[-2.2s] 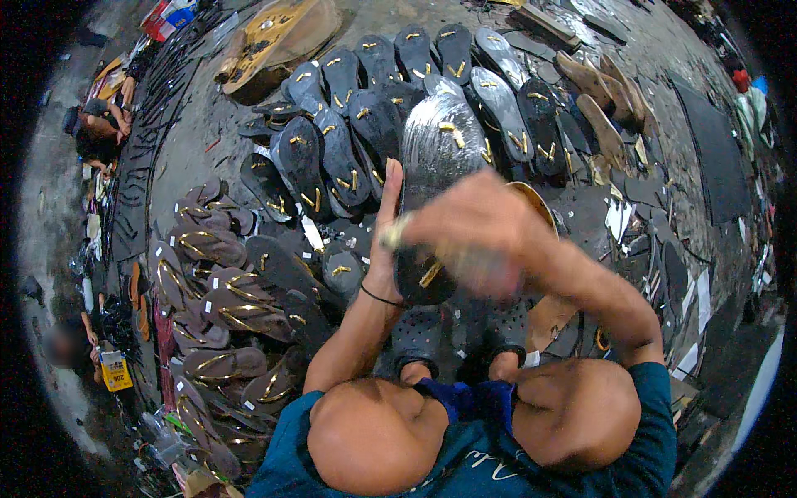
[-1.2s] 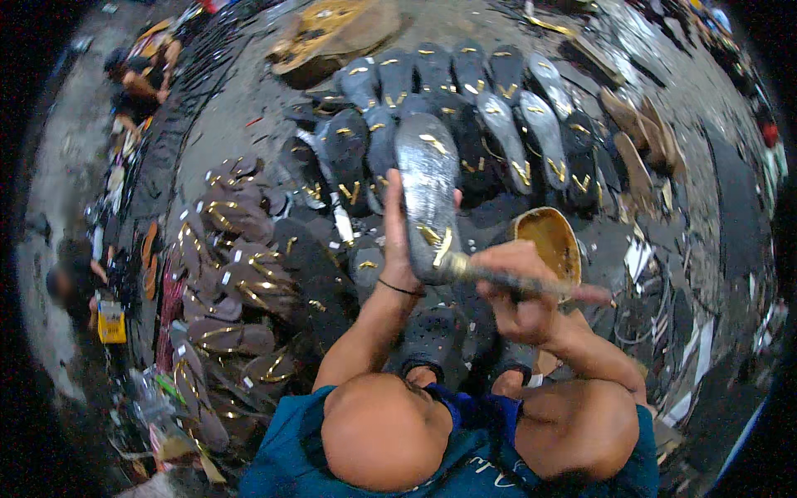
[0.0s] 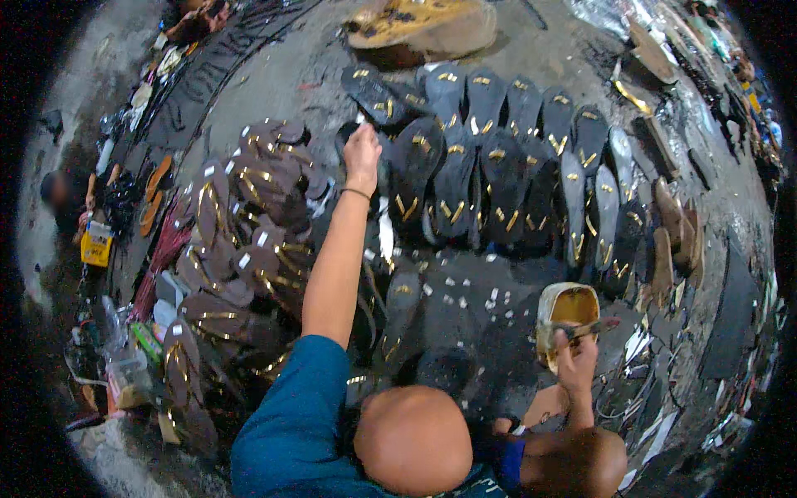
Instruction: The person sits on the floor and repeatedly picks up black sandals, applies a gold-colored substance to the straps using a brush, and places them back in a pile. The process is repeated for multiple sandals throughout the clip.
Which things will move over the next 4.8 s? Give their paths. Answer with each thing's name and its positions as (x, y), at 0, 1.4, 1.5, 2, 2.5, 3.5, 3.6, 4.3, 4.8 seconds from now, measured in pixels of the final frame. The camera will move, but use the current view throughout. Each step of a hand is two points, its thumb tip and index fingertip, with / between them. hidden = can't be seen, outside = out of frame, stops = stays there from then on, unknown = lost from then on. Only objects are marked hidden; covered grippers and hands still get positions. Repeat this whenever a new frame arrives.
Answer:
wooden-handled glue brush: (575, 332) (571, 379) (586, 353) (596, 311) (605, 264) (520, 358) (590, 325) (621, 350) (533, 372)
black-soled sandal with gold straps: hidden (494, 327) (486, 320) (487, 298) (535, 347) (492, 292) (460, 329) (499, 301) (531, 269)
left hand: (367, 126)/(370, 123) (489, 355)/(480, 319) (502, 334)/(487, 292) (510, 284)/(498, 253) (497, 283)/(518, 283) (422, 239)/(456, 231) (417, 268)/(453, 269) (448, 274)/(473, 280) (465, 251)/(506, 253)
right hand: (566, 334)/(572, 327) (570, 378)/(571, 370) (579, 359)/(576, 349) (577, 318)/(579, 302) (592, 273)/(597, 260) (506, 361)/(509, 350) (570, 329)/(574, 317) (611, 355)/(605, 342) (520, 371)/(525, 351)

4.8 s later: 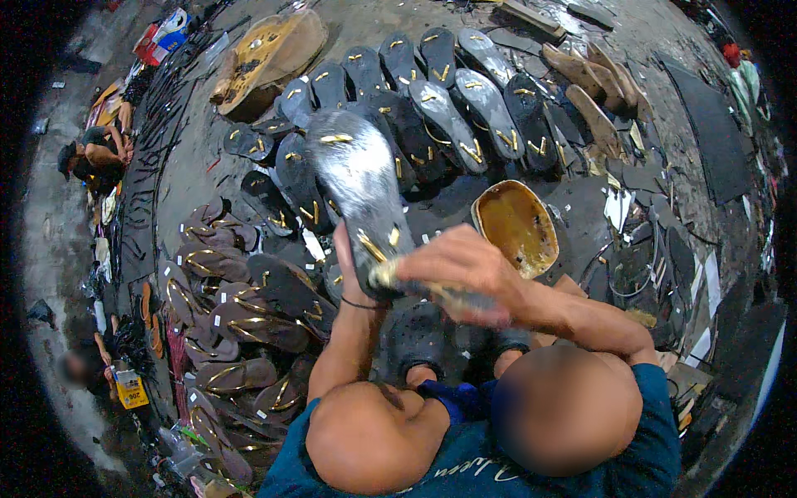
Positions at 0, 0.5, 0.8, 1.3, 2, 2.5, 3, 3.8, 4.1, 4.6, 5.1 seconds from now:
wooden-handled glue brush: (436, 289) (428, 313) (420, 328) (462, 216) (475, 248) (543, 203) (562, 250) (554, 244) (490, 199) (452, 218) (472, 140)
black-soled sandal with gold straps: (362, 199) (375, 182) (388, 188) (366, 200) (269, 124) (285, 111) stops
black-soled sandal with gold straps: (290, 293) (290, 293) (290, 293) (290, 293) (290, 293) (301, 291) (322, 271) (427, 262) (415, 247) (391, 253) (389, 266)
left hand: (338, 219)/(378, 200) (352, 204)/(388, 190) (364, 204)/(400, 195) (339, 207)/(370, 191) (267, 145)/(275, 139) (308, 291)/(287, 298) (326, 298)/(311, 299) (464, 276)/(463, 241) (393, 215)/(418, 204) (362, 230)/(396, 213) (348, 239)/(377, 218)
right hand: (430, 295)/(400, 272) (427, 313)/(400, 299) (415, 322)/(388, 312) (448, 235)/(444, 213) (461, 267)/(461, 258) (532, 215)/(540, 206) (550, 265)/(567, 264) (539, 259)/(534, 244) (463, 220)/(459, 192) (443, 238)/(432, 218) (448, 165)/(446, 144)

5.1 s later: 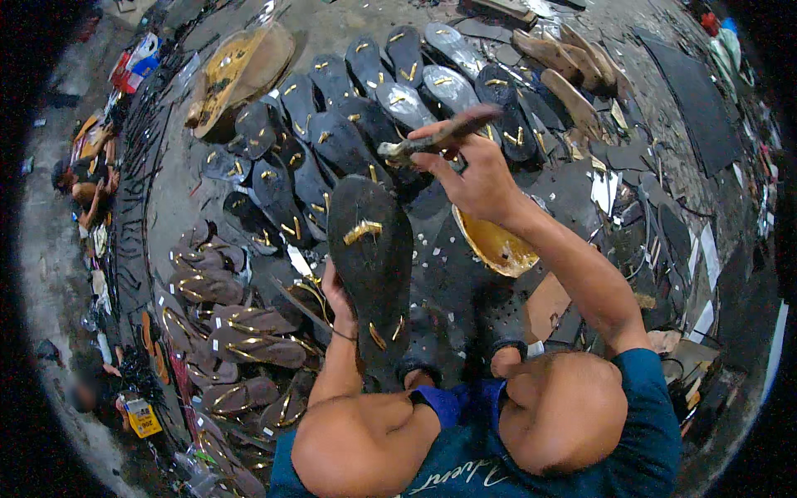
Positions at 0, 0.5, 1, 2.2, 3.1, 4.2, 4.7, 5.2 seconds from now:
wooden-handled glue brush: (438, 137) (509, 203) (546, 231) (404, 331) (463, 256) (543, 275) (496, 216) (443, 147)
black-soled sandal with gold straps: (371, 271) (362, 312) (352, 265) (358, 201) (289, 113) (281, 107) stops
black-soled sandal with gold straps: (324, 312) (324, 312) (324, 312) (324, 312) (324, 312) (385, 294) (398, 262) (388, 269)
left hand: (326, 250)/(353, 225) (320, 293)/(345, 278) (332, 264)/(361, 257) (334, 222)/(371, 210) (292, 116)/(298, 111) (419, 309)/(402, 285) (416, 262)/(423, 238) (356, 235)/(386, 217)
right hand: (415, 165)/(411, 144) (503, 209)/(505, 196) (523, 264)/(524, 247) (403, 309)/(364, 301) (456, 269)/(454, 256) (539, 289)/(552, 282) (478, 234)/(473, 215) (425, 177)/(419, 158)

